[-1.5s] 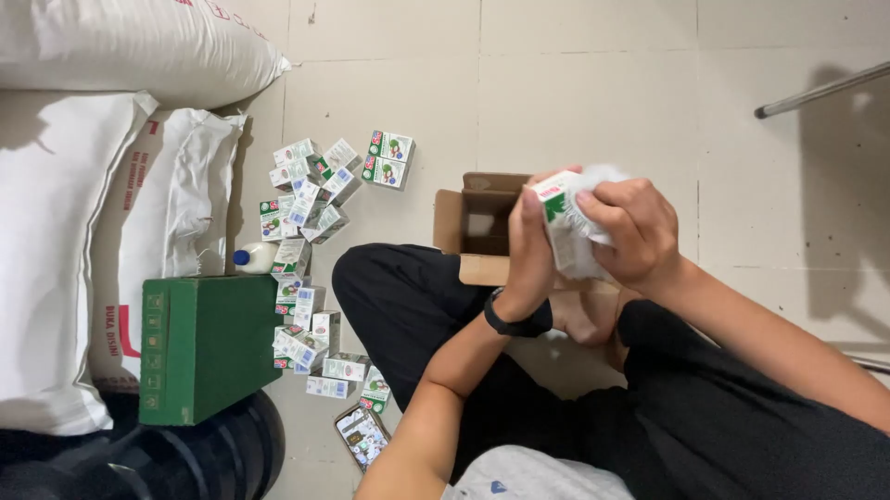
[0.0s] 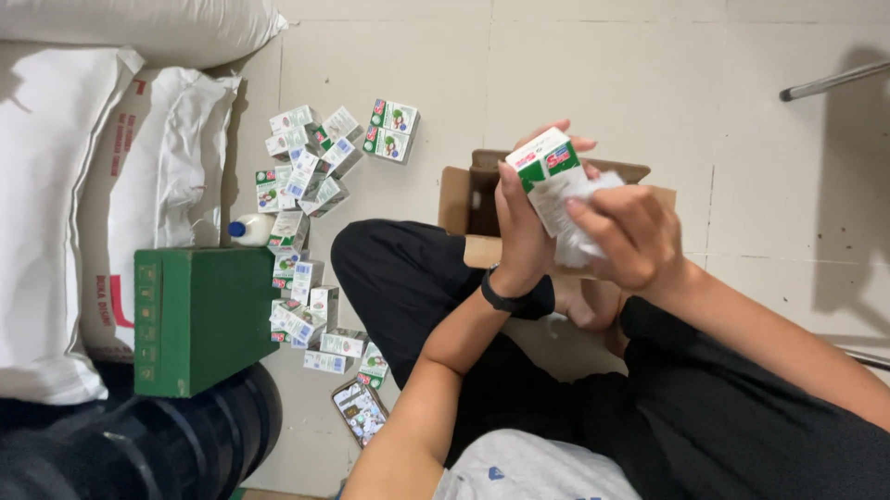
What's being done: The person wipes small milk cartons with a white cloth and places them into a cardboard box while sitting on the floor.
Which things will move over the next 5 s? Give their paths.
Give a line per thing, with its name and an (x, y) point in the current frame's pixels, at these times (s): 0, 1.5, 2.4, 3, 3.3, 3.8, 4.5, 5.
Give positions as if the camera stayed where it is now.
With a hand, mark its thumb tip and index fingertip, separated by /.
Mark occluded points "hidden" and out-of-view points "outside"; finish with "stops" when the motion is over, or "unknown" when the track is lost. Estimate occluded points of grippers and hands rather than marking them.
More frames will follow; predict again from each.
small green and white milk carton: (552, 183) (579, 184) (590, 158) (594, 183) (592, 180) (588, 171) (578, 178) (570, 175)
white cloth: (585, 222) (617, 198) (622, 190) (631, 189) (629, 187) (617, 200) (626, 193) (613, 209)
left hand: (494, 163)/(561, 122) (540, 169)/(583, 133) (555, 151)/(594, 121) (562, 163)/(601, 132) (565, 166)/(599, 138) (557, 156)/(589, 131) (558, 158)/(580, 140) (526, 132)/(565, 149)
right hand: (584, 234)/(567, 204) (605, 236)/(588, 176) (587, 218)/(582, 189) (615, 215)/(610, 172) (626, 184)/(614, 160) (603, 210)/(593, 190) (616, 183)/(614, 168) (605, 194)/(602, 189)

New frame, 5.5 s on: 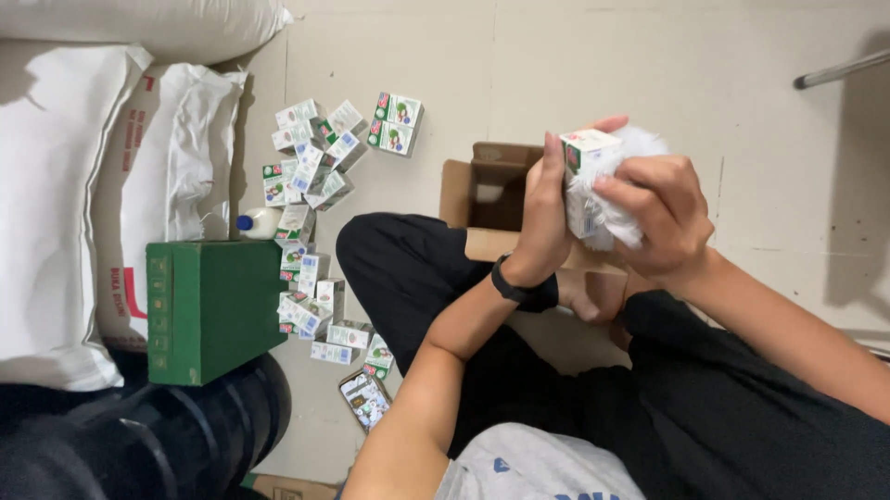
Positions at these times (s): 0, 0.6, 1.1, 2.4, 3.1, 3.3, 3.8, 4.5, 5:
small green and white milk carton: (588, 178) (580, 170) (582, 172) (599, 193) (595, 195) (577, 171) (583, 173) (574, 167) (579, 175)
white cloth: (619, 185) (615, 184) (618, 185) (642, 182) (639, 184) (608, 204) (615, 203) (604, 203) (610, 211)
left hand: (551, 129)/(615, 128) (542, 126)/(604, 126) (570, 136)/(607, 131) (596, 168)/(610, 147) (576, 159)/(608, 144) (554, 141)/(593, 127) (571, 146)/(609, 140) (562, 154)/(601, 131) (594, 167)/(605, 144)
right hand: (596, 199)/(597, 178) (597, 215)/(593, 187) (597, 208)/(593, 194) (638, 170)/(635, 159) (638, 182)/(629, 167) (595, 217)/(597, 204) (586, 221)/(609, 199) (596, 232)/(591, 212) (602, 229)/(594, 209)

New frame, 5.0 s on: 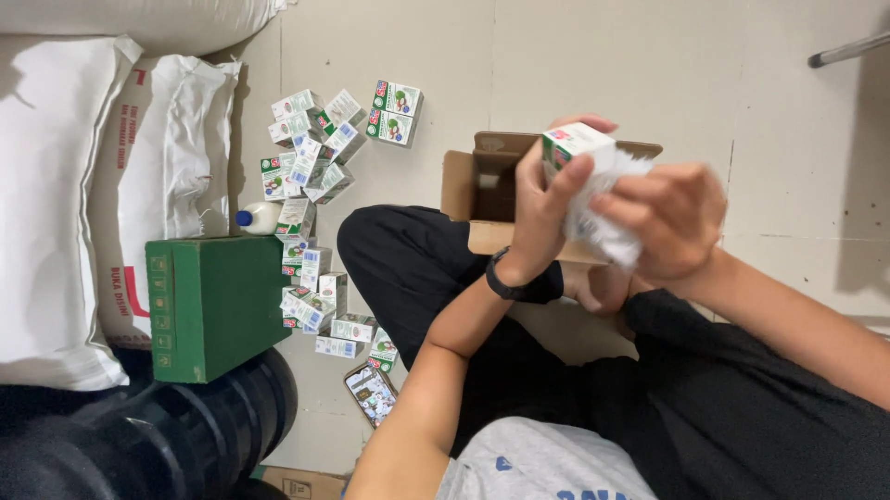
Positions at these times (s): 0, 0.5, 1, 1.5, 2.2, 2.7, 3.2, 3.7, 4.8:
small green and white milk carton: (577, 167) (581, 169) (570, 161) (583, 176) (582, 173) (558, 167) (589, 176) (573, 172) (580, 181)
white cloth: (609, 204) (612, 196) (600, 203) (628, 191) (627, 196) (602, 199) (622, 181) (602, 200) (618, 194)
left hand: (592, 159)/(604, 134) (558, 143)/(609, 127) (547, 134)/(596, 114) (588, 155)/(608, 129) (600, 163)/(582, 132) (554, 141)/(552, 143) (550, 127)/(612, 130) (525, 141)/(598, 124) (539, 151)/(612, 131)
right hand: (601, 223)/(593, 201) (588, 207)/(604, 196) (583, 228)/(592, 204) (610, 179)/(599, 174) (595, 199)/(604, 182) (583, 224)/(576, 210) (614, 174)/(614, 161) (602, 216)/(591, 193) (601, 211)/(599, 175)

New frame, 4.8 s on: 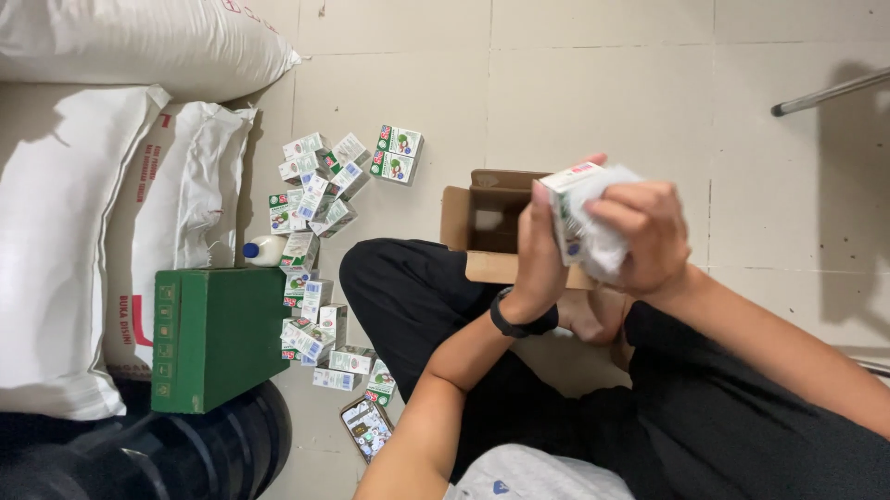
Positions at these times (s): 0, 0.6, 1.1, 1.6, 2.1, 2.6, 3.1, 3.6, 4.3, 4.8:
small green and white milk carton: (570, 208) (576, 190) (581, 208) (570, 195) (574, 194) (583, 192) (587, 209) (575, 191) (582, 194) (576, 184)
white cloth: (604, 218) (579, 233) (605, 217) (592, 226) (587, 236) (584, 229) (605, 215) (594, 232) (606, 216) (595, 229)
left hand: (532, 182)/(597, 165) (537, 180)/(598, 167) (543, 183)/(603, 170) (529, 174)/(593, 157) (532, 176)/(587, 150) (548, 183)/(605, 160) (548, 184)/(605, 162) (529, 184)/(587, 154) (540, 179)/(599, 147) (540, 183)/(586, 139)
right hand: (590, 234)/(586, 202) (573, 243)/(567, 229) (596, 212)/(591, 200) (578, 230)/(581, 225) (570, 256)/(564, 247) (566, 245)/(565, 232) (588, 221)/(590, 200) (586, 237)/(586, 228) (586, 223)/(595, 207) (575, 243)/(574, 238)

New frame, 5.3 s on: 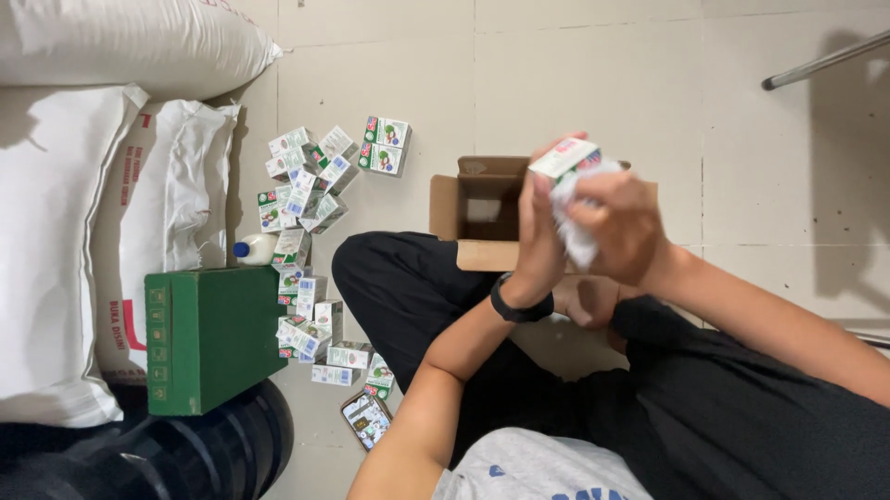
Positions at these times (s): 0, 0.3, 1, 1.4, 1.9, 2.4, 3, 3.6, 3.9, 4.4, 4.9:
small green and white milk carton: (565, 168) (560, 173) (561, 180) (558, 177) (561, 177) (578, 177) (559, 176) (576, 176) (573, 180) (589, 217) (574, 216)
white cloth: (578, 210) (573, 220) (589, 206) (579, 215) (572, 223) (577, 215) (575, 217) (585, 209) (573, 226) (606, 210) (605, 215)
left hand: (530, 181)/(579, 138) (519, 167)/(569, 128) (513, 171)/(577, 135) (514, 169)/(576, 134) (519, 166)/(573, 135) (540, 167)/(597, 146) (516, 165)/(570, 137) (546, 166)/(603, 147) (534, 171)/(591, 144) (549, 220)/(602, 159) (596, 239)/(599, 168)
right hand: (560, 216)/(563, 208) (553, 238)/(555, 234) (574, 211)/(577, 199) (575, 218)/(571, 208) (555, 243)/(550, 237) (570, 228)/(562, 218) (576, 228)/(570, 221) (581, 216)/(576, 197) (559, 234)/(552, 228) (608, 196)/(596, 183) (596, 204)/(583, 194)

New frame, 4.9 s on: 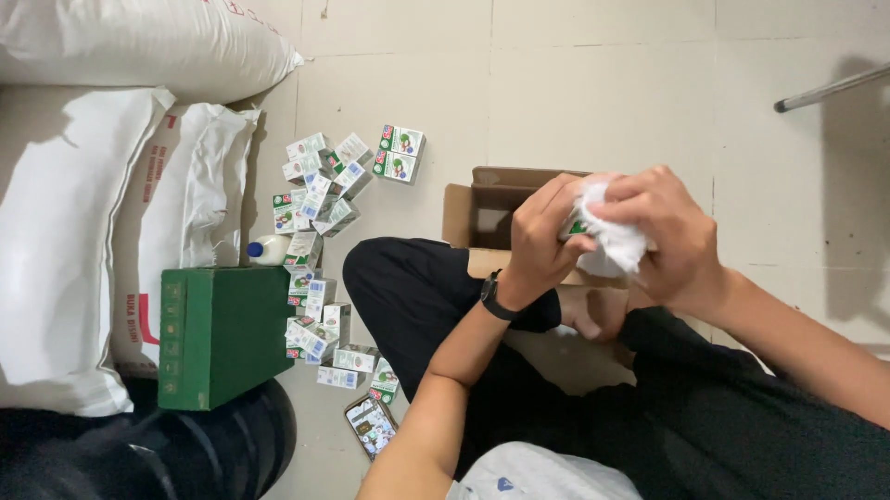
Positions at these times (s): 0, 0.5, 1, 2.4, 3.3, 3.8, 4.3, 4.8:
small green and white milk carton: (581, 229) (583, 221) (571, 222) (553, 213) (572, 227) (564, 204) (567, 222) (563, 212)
white cloth: (612, 229) (621, 207) (609, 230) (629, 185) (605, 234) (578, 262) (605, 238) (589, 259)
left hand: (602, 252)/(607, 183) (581, 252)/(589, 178) (581, 253)/(597, 181) (512, 243)/(569, 176) (556, 184)/(603, 190) (537, 166)/(595, 160) (551, 179)/(608, 177) (542, 170)/(601, 170)
right hand: (603, 218)/(591, 208) (595, 212)/(601, 192) (591, 240)/(597, 215) (632, 163)/(638, 161) (574, 232)/(596, 210) (578, 300)/(564, 253) (580, 231)/(587, 213) (569, 265)/(576, 236)

